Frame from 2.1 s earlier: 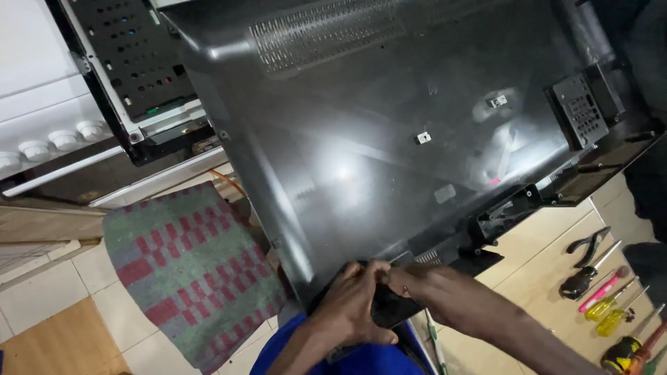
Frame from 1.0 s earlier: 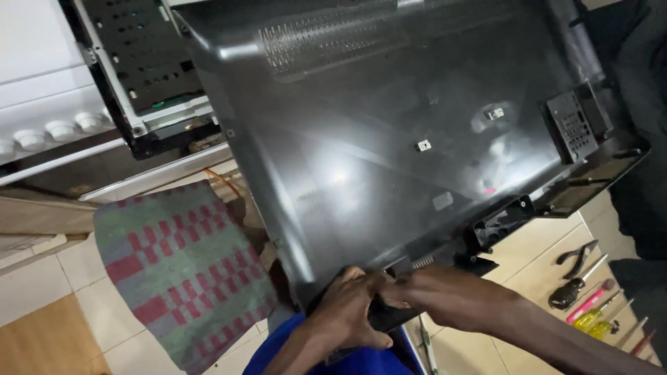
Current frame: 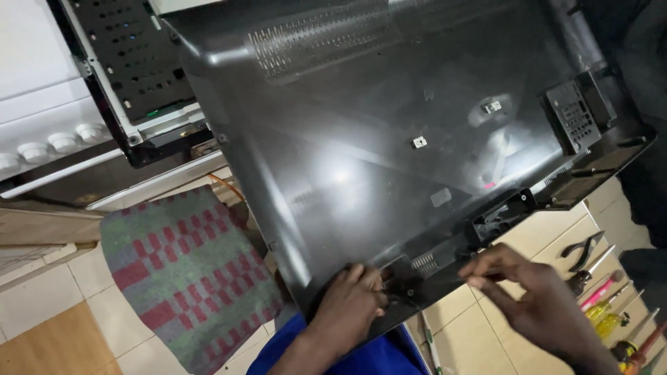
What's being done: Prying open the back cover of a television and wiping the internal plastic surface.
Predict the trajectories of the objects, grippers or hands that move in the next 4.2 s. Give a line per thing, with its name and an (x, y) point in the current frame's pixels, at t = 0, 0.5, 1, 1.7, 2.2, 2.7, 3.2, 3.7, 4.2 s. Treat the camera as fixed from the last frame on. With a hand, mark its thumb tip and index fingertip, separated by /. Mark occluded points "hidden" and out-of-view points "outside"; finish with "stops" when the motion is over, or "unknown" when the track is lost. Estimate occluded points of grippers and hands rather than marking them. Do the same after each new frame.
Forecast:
dark cleaning cloth: (388, 296) (389, 295) (375, 311) (371, 316) (370, 324) (363, 332) (308, 304) (368, 303) (372, 251)
thin metal rod: (459, 283) (401, 294) (387, 296) (398, 325) (400, 330) (386, 340) (523, 327) (439, 315) (485, 309)
left hand: (380, 313)/(380, 310) (377, 322)/(380, 312) (364, 321)/(370, 312) (353, 325)/(378, 286) (352, 333)/(372, 302) (365, 339)/(375, 303) (353, 319)/(368, 314) (354, 330)/(360, 283) (381, 281)/(376, 240)
right hand: (471, 287)/(476, 286) (410, 305)/(402, 298) (389, 322)/(388, 324) (390, 335)/(382, 322) (395, 330)/(396, 321) (375, 350)/(373, 344) (515, 318)/(498, 318) (435, 321)/(433, 320) (474, 311)/(471, 310)

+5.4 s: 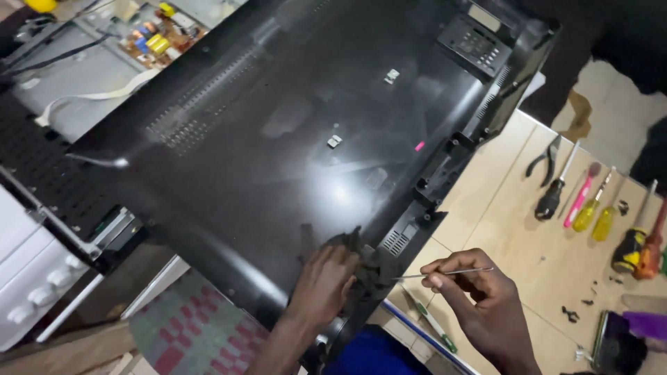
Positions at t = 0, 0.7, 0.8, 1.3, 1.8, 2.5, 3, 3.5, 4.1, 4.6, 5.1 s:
dark cleaning cloth: (352, 260) (360, 263) (366, 261) (369, 261) (358, 297) (375, 275) (366, 292) (350, 293) (352, 291) (347, 289) (339, 313)
thin metal rod: (443, 273) (410, 240) (398, 238) (390, 237) (405, 235) (409, 233) (405, 238) (394, 232) (363, 274) (355, 276) (357, 294)
left hand: (352, 279)/(355, 262) (358, 294)/(364, 275) (358, 301)/(373, 275) (363, 284)/(363, 274) (337, 323)/(342, 313) (365, 281)/(373, 264) (360, 285)/(381, 279) (342, 302)/(347, 287) (362, 332)/(355, 291) (362, 339)/(338, 272) (344, 330)/(339, 276)
right hand: (433, 280)/(442, 277) (394, 248)/(396, 248) (386, 241)/(390, 241) (384, 237)/(393, 236) (400, 236)/(409, 235) (403, 235)/(412, 234) (398, 238)/(408, 238) (394, 236)/(403, 236) (364, 279)/(367, 274) (358, 281)/(357, 276) (354, 306)/(352, 307)

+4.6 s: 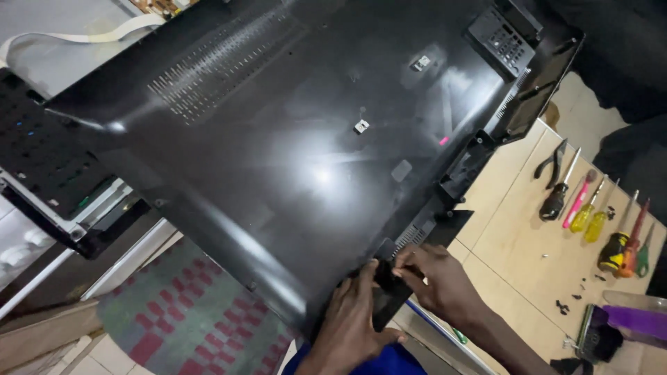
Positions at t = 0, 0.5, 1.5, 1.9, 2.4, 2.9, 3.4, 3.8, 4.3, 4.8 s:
dark cleaning cloth: (384, 283) (375, 308) (324, 304) (380, 303) (366, 306) (325, 302) (328, 303) (330, 301) stops
thin metal rod: (398, 271) (396, 290) (393, 324) (413, 288) (391, 297) (368, 307) (370, 310) (377, 301) (376, 315) (374, 331)
left hand: (401, 337)/(374, 265) (379, 327)/(376, 269) (378, 312)/(381, 284) (395, 369)/(378, 288) (379, 371)/(371, 297) outside/(357, 317) outside/(347, 314) outside/(348, 320) (361, 370)/(345, 325) (349, 361)/(343, 330)
right hand: (402, 277)/(401, 271) (392, 301)/(389, 303) (388, 324)/(384, 311) (405, 292)/(410, 293) (387, 294)/(392, 289) (371, 317)/(374, 317) (378, 309)/(379, 309) (383, 301)/(383, 300) (379, 322)/(375, 311) (394, 334)/(387, 332)

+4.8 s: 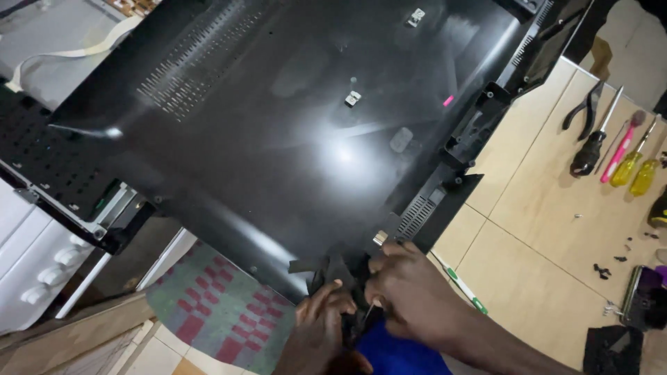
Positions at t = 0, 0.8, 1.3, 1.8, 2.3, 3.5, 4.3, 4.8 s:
dark cleaning cloth: (339, 279) (338, 278) (337, 275) (332, 272) (333, 275) (340, 279) (344, 284) (342, 296)
thin metal rod: (370, 308) (373, 300) hidden hidden hidden hidden (368, 295) hidden
left hand: (357, 337)/(348, 308) (354, 338)/(345, 308) (368, 365)/(348, 307) (371, 367)/(345, 312) (369, 360)/(344, 312) (371, 364)/(347, 306) (376, 372)/(346, 301) (379, 371)/(336, 301)
right hand: (391, 310)/(383, 309) (384, 303)/(381, 299) (386, 308)/(384, 304) (373, 299)/(373, 293) (381, 302)/(377, 293) (380, 293)/(379, 288) (388, 283)/(379, 288) (374, 306)/(365, 298)

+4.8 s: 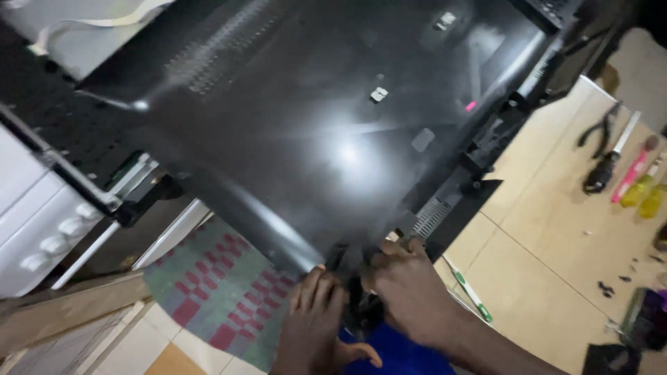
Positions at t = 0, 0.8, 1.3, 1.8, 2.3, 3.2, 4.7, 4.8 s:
dark cleaning cloth: (352, 286) (366, 296) (362, 321) (354, 325) (365, 334) (339, 329) stops
thin metal rod: hidden hidden hidden (419, 313) (421, 327) (359, 328) (374, 335) (380, 340)
left hand: (385, 364)/(346, 291) (372, 354)/(363, 308) outside/(368, 307) (357, 340)/(348, 324) (351, 346)/(367, 340) (341, 351)/(348, 331) (344, 350)/(357, 329) (346, 349)/(357, 330)
right hand: (386, 299)/(377, 289) (410, 338)/(395, 325) (403, 348)/(403, 342) (436, 315)/(421, 314) (429, 332)/(416, 328) (353, 343)/(355, 338) (381, 354)/(377, 344) (385, 360)/(382, 351)

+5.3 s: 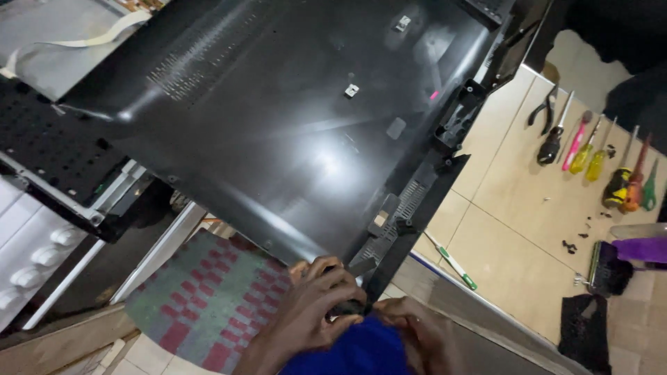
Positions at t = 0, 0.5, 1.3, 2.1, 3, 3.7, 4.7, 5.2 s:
thin metal rod: (384, 309) hidden hidden hidden (413, 307) hidden (409, 312) hidden
left hand: (358, 320)/(363, 302) (353, 310)/(357, 292) (353, 317)/(358, 302) (339, 317)/(360, 294) (343, 314)/(365, 292) (352, 314)/(361, 304) (357, 323)/(359, 306) (350, 322)/(360, 306)
right hand: (389, 332)/(382, 320) (401, 324)/(393, 322) (393, 329)/(386, 327) (359, 335)/(353, 329) (396, 316)/(389, 316) (394, 314)/(377, 307) (394, 317)/(390, 320) (376, 319)/(369, 315)

